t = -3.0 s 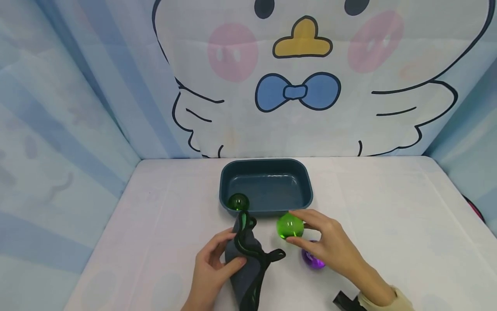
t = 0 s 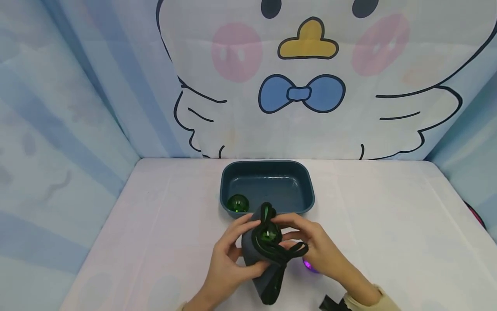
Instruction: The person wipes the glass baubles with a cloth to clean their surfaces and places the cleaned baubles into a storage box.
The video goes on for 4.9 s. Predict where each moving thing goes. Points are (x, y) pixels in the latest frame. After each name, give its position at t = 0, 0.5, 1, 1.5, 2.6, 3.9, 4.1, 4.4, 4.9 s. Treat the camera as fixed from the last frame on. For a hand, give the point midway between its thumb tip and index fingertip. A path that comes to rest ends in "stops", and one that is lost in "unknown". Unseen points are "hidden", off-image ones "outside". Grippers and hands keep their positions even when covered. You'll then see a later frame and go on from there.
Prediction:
left hand: (264, 239) (260, 235) (263, 235) (261, 232) (259, 235) (263, 234) (262, 228) (263, 230) (260, 232)

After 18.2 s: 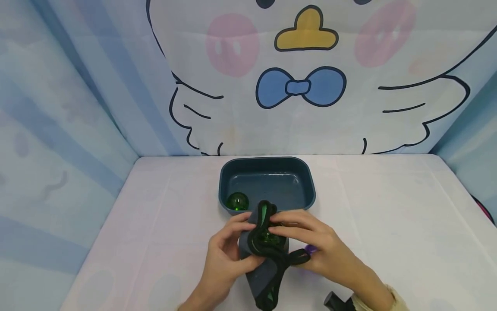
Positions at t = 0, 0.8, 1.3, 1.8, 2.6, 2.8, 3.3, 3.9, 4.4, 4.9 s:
right hand: (278, 243) (277, 230) (276, 232) (276, 230) (276, 225) (276, 224) (276, 231) (276, 230) (272, 236) (276, 231)

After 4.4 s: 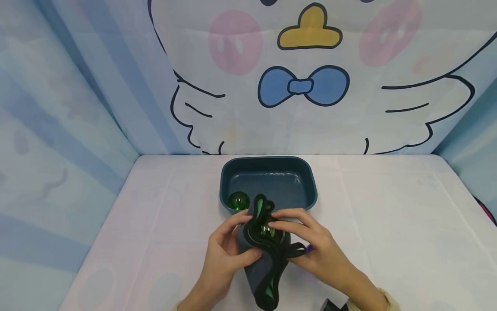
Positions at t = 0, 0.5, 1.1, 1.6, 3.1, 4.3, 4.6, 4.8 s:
right hand: (274, 237) (278, 232) (275, 234) (276, 230) (278, 227) (278, 226) (277, 233) (278, 230)

